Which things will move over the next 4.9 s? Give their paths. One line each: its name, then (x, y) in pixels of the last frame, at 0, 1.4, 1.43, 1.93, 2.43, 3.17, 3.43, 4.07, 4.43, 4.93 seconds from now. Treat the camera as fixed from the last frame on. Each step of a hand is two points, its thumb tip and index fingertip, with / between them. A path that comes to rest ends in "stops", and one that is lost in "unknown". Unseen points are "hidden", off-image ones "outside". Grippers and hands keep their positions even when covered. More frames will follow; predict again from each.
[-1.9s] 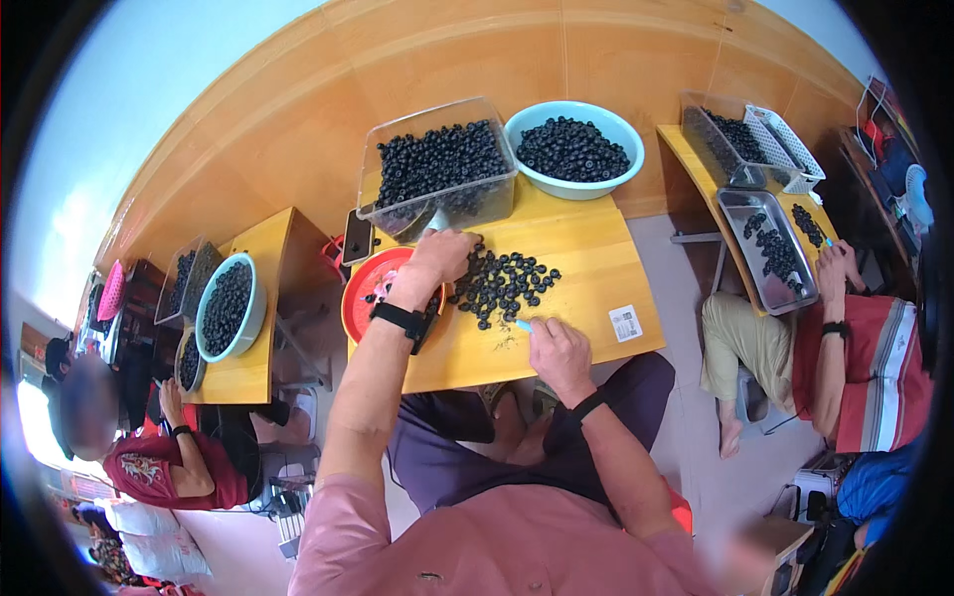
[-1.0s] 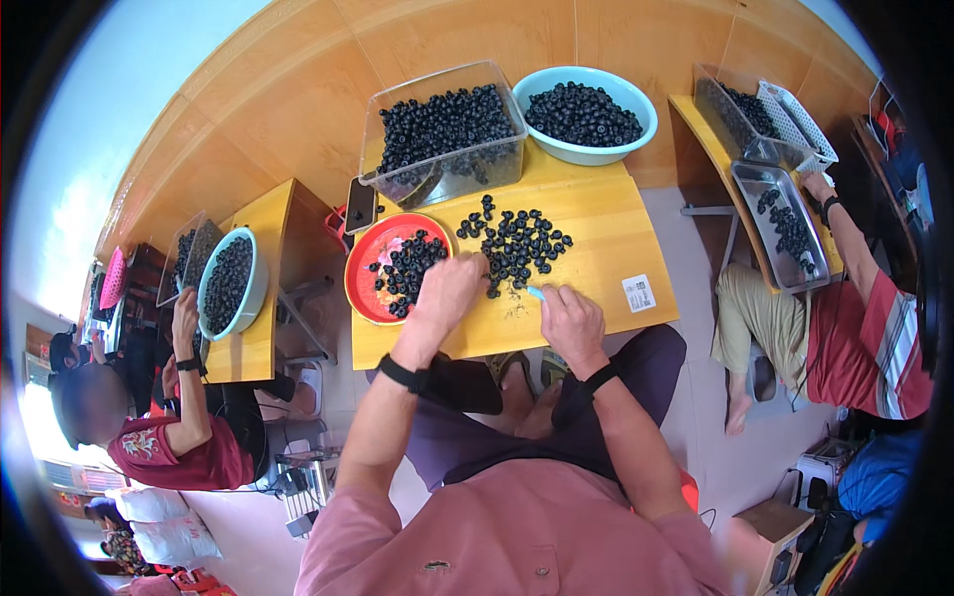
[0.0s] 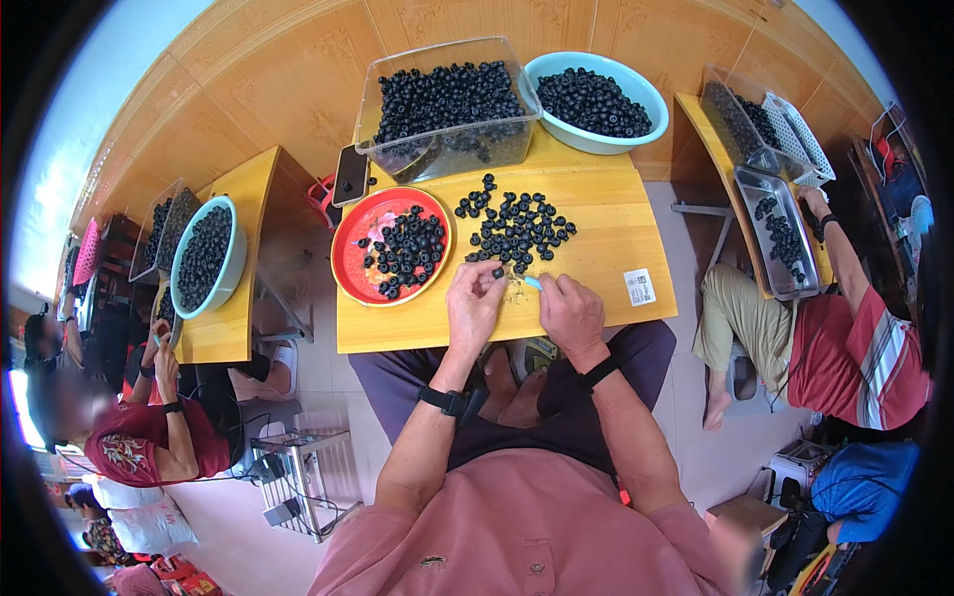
left hand: (505, 279)/(499, 265) (507, 291)/(495, 270) (507, 290)/(495, 269) (507, 288)/(505, 275) (509, 286)/(504, 275) (509, 287)/(503, 268) (509, 289)/(503, 268) (508, 287)/(497, 266) (506, 285)/(503, 275) (440, 248)/(440, 224)

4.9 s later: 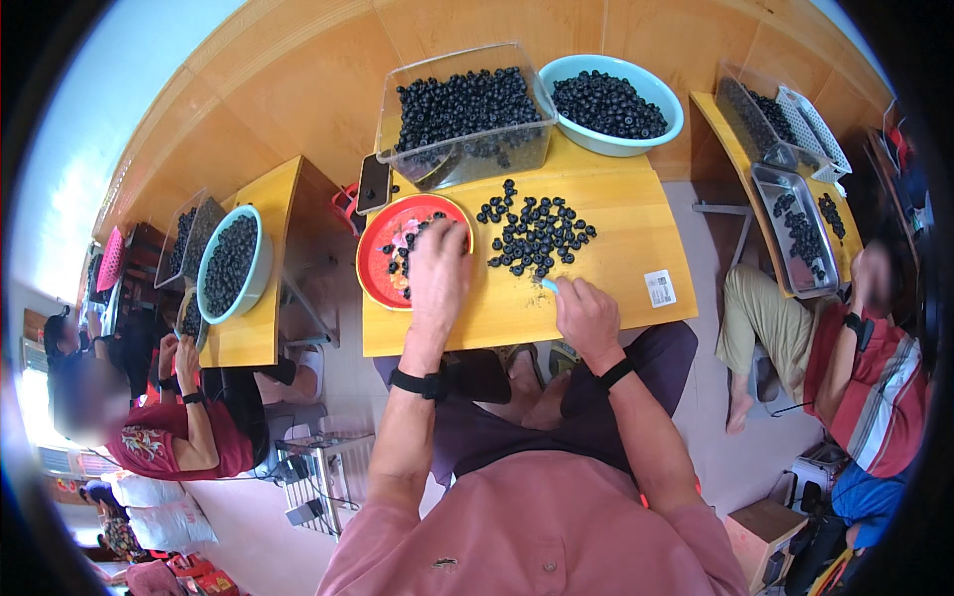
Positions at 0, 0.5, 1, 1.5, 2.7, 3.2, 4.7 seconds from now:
small black dried fruit: hidden (505, 263) (520, 281) (528, 284) (525, 287) (528, 285) hidden
left hand: (461, 253)/(460, 229) (502, 271)/(505, 252) (524, 286)/(518, 272) (530, 292)/(522, 273) (528, 292)/(523, 280) (529, 292)/(523, 274) (470, 232)/(473, 209)

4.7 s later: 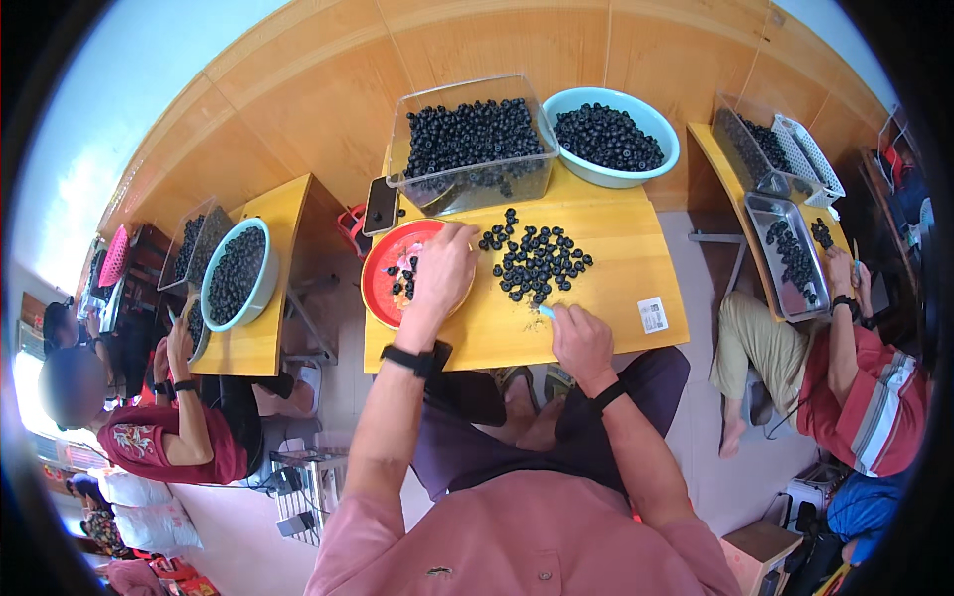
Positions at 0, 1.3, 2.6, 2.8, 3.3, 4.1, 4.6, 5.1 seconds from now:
left hand: (471, 254)/(475, 232) (510, 308)/(508, 296) (526, 313)/(523, 301) (526, 315)/(522, 301) (529, 316)/(522, 299) (526, 317)/(517, 297) (455, 289)/(454, 280) (470, 286)/(461, 280)

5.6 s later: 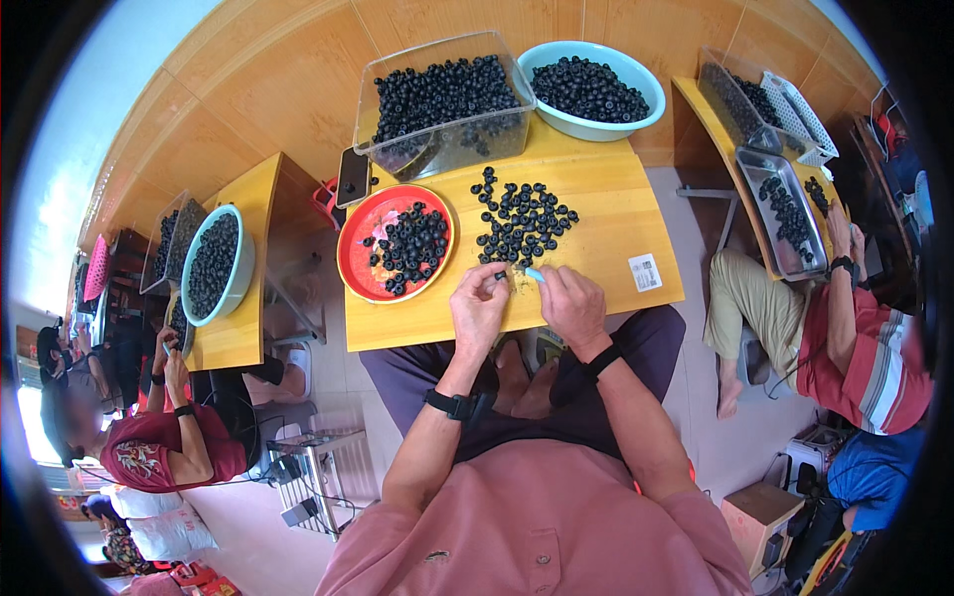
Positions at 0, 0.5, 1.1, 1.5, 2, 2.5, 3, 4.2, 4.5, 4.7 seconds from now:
small black dried fruit: (499, 276) (511, 278) (509, 278) (510, 279) (454, 260) hidden hidden hidden hidden hidden
left hand: (506, 280)/(501, 265) (515, 286)/(507, 265) (514, 284)/(501, 265) (514, 285)/(503, 266) (457, 264)/(451, 253) (488, 273)/(492, 257) (506, 278)/(502, 267) (509, 280)/(499, 265) (497, 279)/(492, 269) (444, 256)/(441, 246)

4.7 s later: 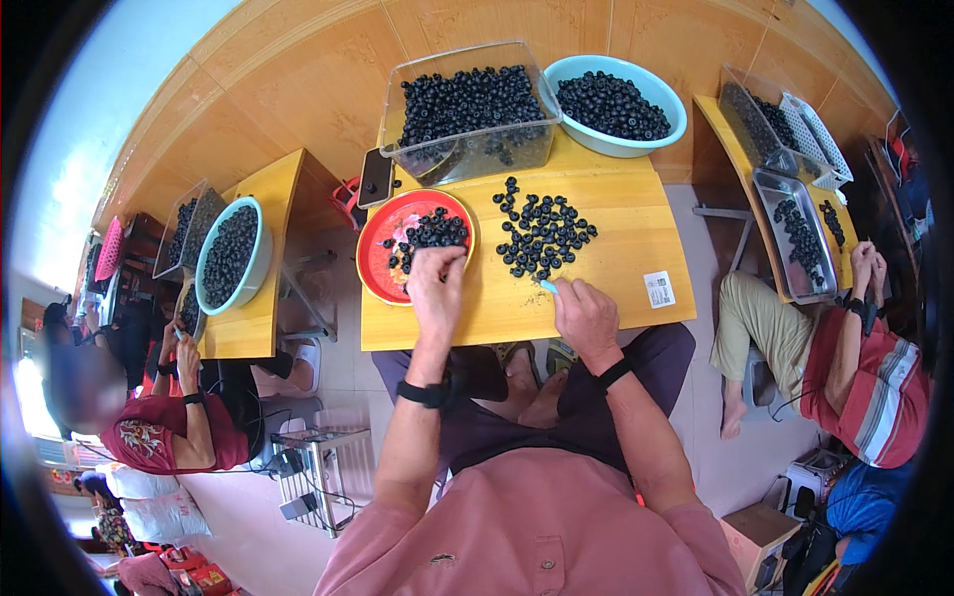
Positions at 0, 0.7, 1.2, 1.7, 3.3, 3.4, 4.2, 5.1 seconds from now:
small black dried fruit: (502, 249) (502, 242) (519, 282) (522, 285) (538, 293) (539, 292) (521, 287) (530, 287)
left hand: (462, 262)/(460, 253) (503, 254)/(499, 242) (523, 288)/(522, 272) (528, 292)/(524, 274) (541, 297)/(533, 289) (541, 298)/(533, 290) (531, 288)/(525, 278) (533, 293)/(526, 276)

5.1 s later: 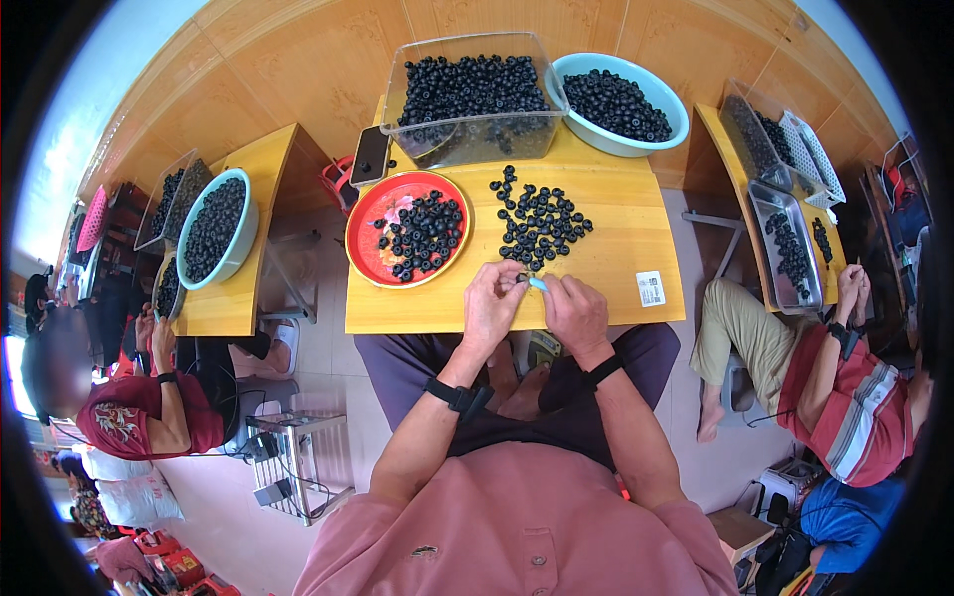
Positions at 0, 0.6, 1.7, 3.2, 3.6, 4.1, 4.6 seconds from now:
small black dried fruit: (522, 277) (468, 253) hidden hidden hidden hidden hidden
small black dried fruit: hidden hidden (501, 258) (520, 276) (522, 277) (516, 275) (511, 276)
left hand: (523, 283)/(518, 266) (471, 260)/(466, 248) (503, 267)/(502, 252) (523, 283)/(514, 261) (522, 283)/(514, 263) (520, 281)/(515, 267) (517, 280)/(510, 271)

